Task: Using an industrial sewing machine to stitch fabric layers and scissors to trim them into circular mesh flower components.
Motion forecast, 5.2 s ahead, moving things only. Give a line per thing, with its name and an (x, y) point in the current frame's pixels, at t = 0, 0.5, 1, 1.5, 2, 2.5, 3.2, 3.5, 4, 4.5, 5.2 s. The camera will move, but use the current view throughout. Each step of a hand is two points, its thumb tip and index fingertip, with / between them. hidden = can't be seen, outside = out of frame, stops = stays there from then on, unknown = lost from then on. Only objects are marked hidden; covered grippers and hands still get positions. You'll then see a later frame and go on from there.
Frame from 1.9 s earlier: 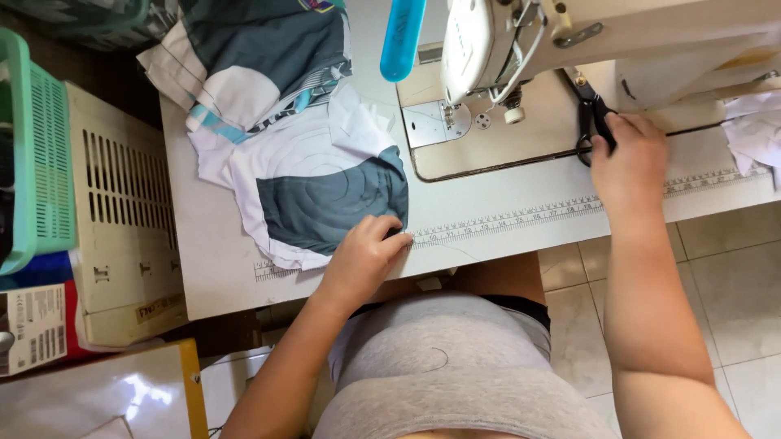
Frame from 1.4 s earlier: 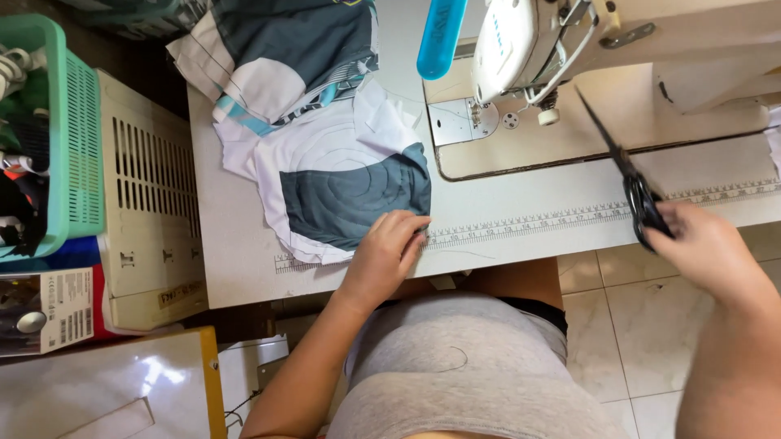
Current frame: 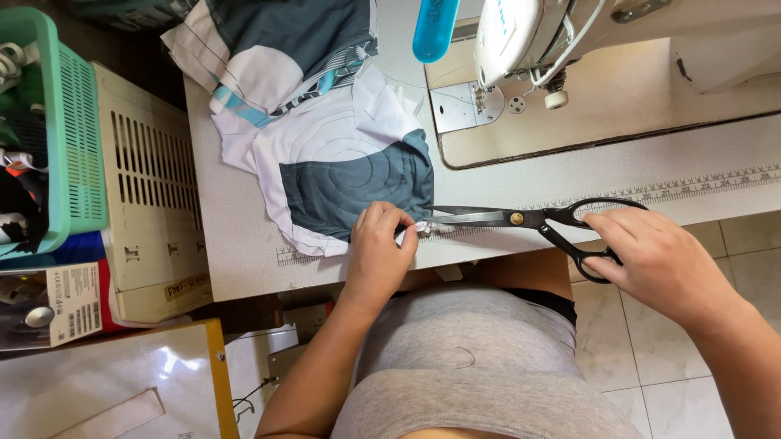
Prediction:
black tailor scissors: (537, 219) (528, 220) (526, 218) (640, 180) (655, 115) (642, 101) stops
round grey and white stitched fabric piece: (342, 168) (342, 168) (343, 167) (339, 167) (376, 187) (392, 183) (379, 184) (380, 190) (390, 197) (402, 199) (401, 202)
left hand: (408, 228)/(408, 229) (405, 220)/(406, 224) (405, 222)/(409, 226) (351, 323)/(344, 320) (386, 218)/(391, 201) (389, 125)/(409, 103) (343, 168)/(347, 136) (332, 196)/(322, 165) (358, 210)/(337, 175) (386, 292)/(406, 280) (407, 276)/(363, 207)
right hand: (590, 256)/(590, 221) (580, 256)/(580, 221) (579, 246)/(578, 221) (684, 230)/(689, 197) (653, 165)/(670, 161) (638, 147)/(655, 133) (462, 172)/(473, 159) (465, 203)/(482, 207) (458, 183)/(463, 175) (479, 186)/(477, 155) (454, 228)/(462, 166)

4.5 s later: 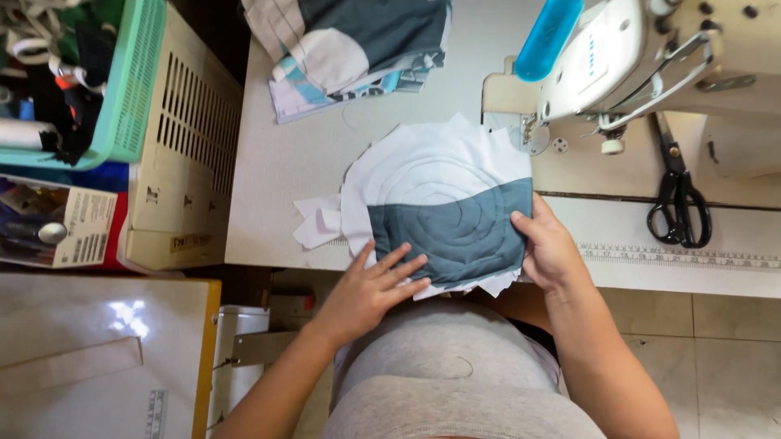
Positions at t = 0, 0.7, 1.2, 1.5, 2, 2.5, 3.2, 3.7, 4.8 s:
round grey and white stitched fabric piece: (437, 207) (437, 210) (437, 204) (438, 205) (444, 216) (442, 222) (441, 235) (436, 240) (436, 241)
left hand: (402, 292)/(424, 285) (425, 281)/(400, 205) (423, 260)/(409, 199) (437, 255)/(437, 203) (408, 246)/(431, 208) (428, 241)/(430, 201) (416, 242)/(455, 221) (411, 240)/(454, 234) (530, 183)/(555, 171)
right hand: (511, 212)/(514, 184) (481, 246)/(502, 190) (545, 234)/(543, 226) (500, 260)/(516, 258) (522, 239)/(541, 198) (531, 241)/(539, 213) (570, 188)/(600, 161) (566, 184)/(578, 162) (543, 193)/(546, 198)

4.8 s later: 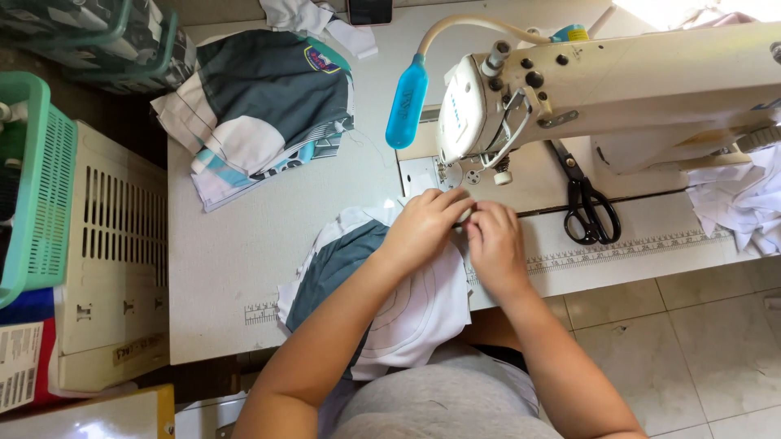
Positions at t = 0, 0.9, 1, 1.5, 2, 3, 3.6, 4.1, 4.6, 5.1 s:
round grey and white stitched fabric piece: (381, 290) (382, 289) (383, 288) (391, 284) (384, 290) (384, 290) (381, 292) (397, 284) (393, 284) (386, 281)
left hand: (454, 217)/(472, 202) (437, 216)/(447, 211) (433, 208)/(444, 203) (416, 165)/(422, 163) (408, 117)/(411, 110) (262, 161)/(257, 158) (49, 198)/(59, 196) (284, 414)/(287, 415) (333, 348)/(340, 320) (389, 306)/(381, 254)
right hand: (469, 223)/(473, 226) (470, 201)/(447, 186) (470, 202)/(447, 190) (469, 200)/(445, 188) (473, 197)/(446, 190) (473, 195)/(450, 187) (419, 282)/(438, 239) (489, 236)/(493, 224) (443, 239)/(445, 207) (489, 232)/(485, 232)

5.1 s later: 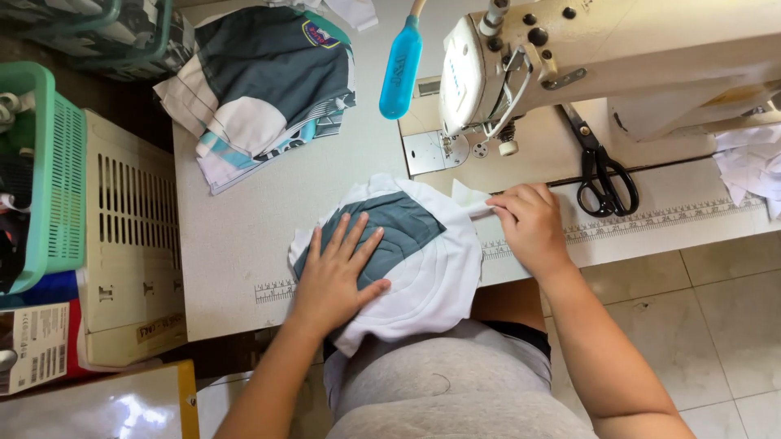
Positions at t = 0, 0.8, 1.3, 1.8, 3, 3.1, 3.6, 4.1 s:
black tailor scissors: (593, 151) (592, 150) (549, 244) (481, 305) (492, 304) (489, 298) (462, 277) (457, 274)
round grey and white stitched fabric piece: (388, 260) (360, 238) stops
left hand: (392, 284)/(383, 232) (437, 210)/(438, 205) (385, 197)/(386, 189) (363, 202)/(359, 205) (401, 224)/(405, 223) (411, 221)/(412, 221) (415, 227)/(418, 226) (412, 229)/(415, 232)
right hand: (494, 208)/(489, 208) (584, 197)/(609, 177) (576, 301)/(559, 282) (513, 373)/(502, 348) (562, 337)/(501, 344) (560, 330)/(496, 342) (535, 306)/(473, 328) (509, 311)/(463, 327)

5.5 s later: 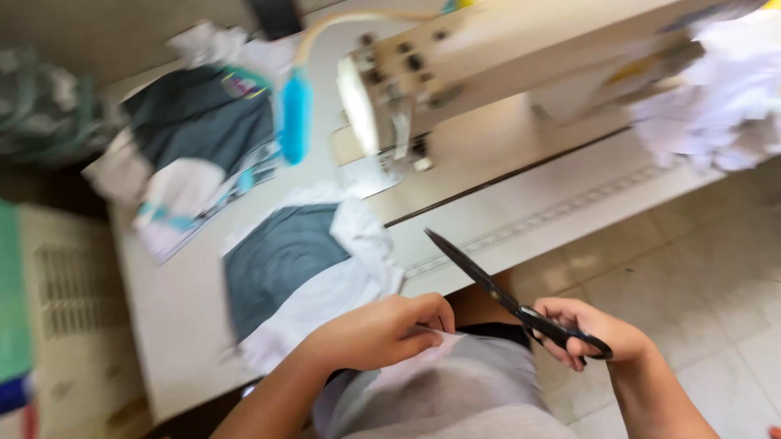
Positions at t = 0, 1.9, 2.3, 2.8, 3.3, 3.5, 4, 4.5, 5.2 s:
black tailor scissors: (510, 305) (520, 131) stops
round grey and white stitched fabric piece: (311, 274) (311, 274) (314, 279) (315, 273) (315, 273) (315, 273) (328, 266) (333, 264) (332, 260)
left hand: (437, 336)/(449, 335) outside (288, 365)/(287, 343) outside (326, 385)/(328, 372) (289, 433)/(294, 431) (330, 283)/(321, 246) (368, 246)/(361, 208) (375, 225)/(358, 186)
right hand: (575, 353)/(540, 339) (522, 178)/(540, 156) (417, 248)/(400, 243) (395, 255)/(389, 228) (378, 259)/(387, 227) (384, 258)/(393, 236) (396, 237)/(401, 228) (398, 238)/(387, 218) (390, 236)/(388, 206)

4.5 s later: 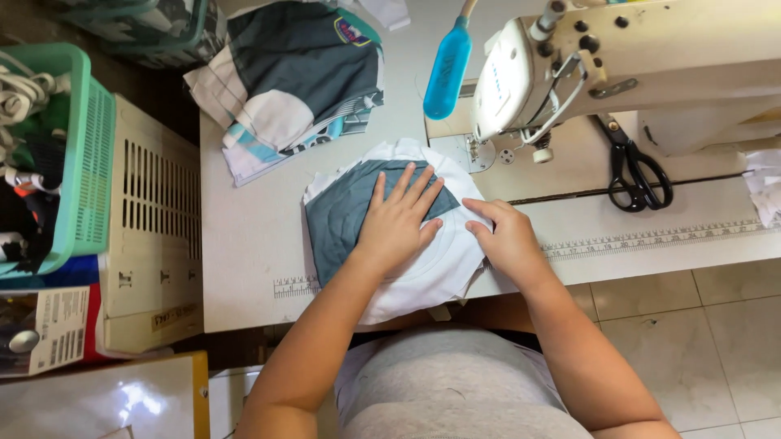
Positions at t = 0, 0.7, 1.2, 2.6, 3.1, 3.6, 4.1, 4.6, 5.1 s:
round grey and white stitched fabric piece: (397, 232) (399, 228) (400, 229) (405, 197) (397, 194) stops
left hand: (441, 223)/(442, 184) (454, 204)/(446, 161) (453, 204)/(446, 165) (462, 189)/(465, 120) (457, 189)/(464, 122) (456, 191)/(463, 122) (455, 186)/(465, 135) (454, 189)/(461, 146) (436, 232)/(453, 199)
right hand: (469, 223)/(463, 201) (466, 219)/(470, 189) (466, 215)/(466, 182) (470, 206)/(480, 173) (466, 213)/(479, 177) (466, 213)/(478, 177) (466, 230)/(476, 190) (448, 262)/(459, 219) (428, 304)/(435, 252)

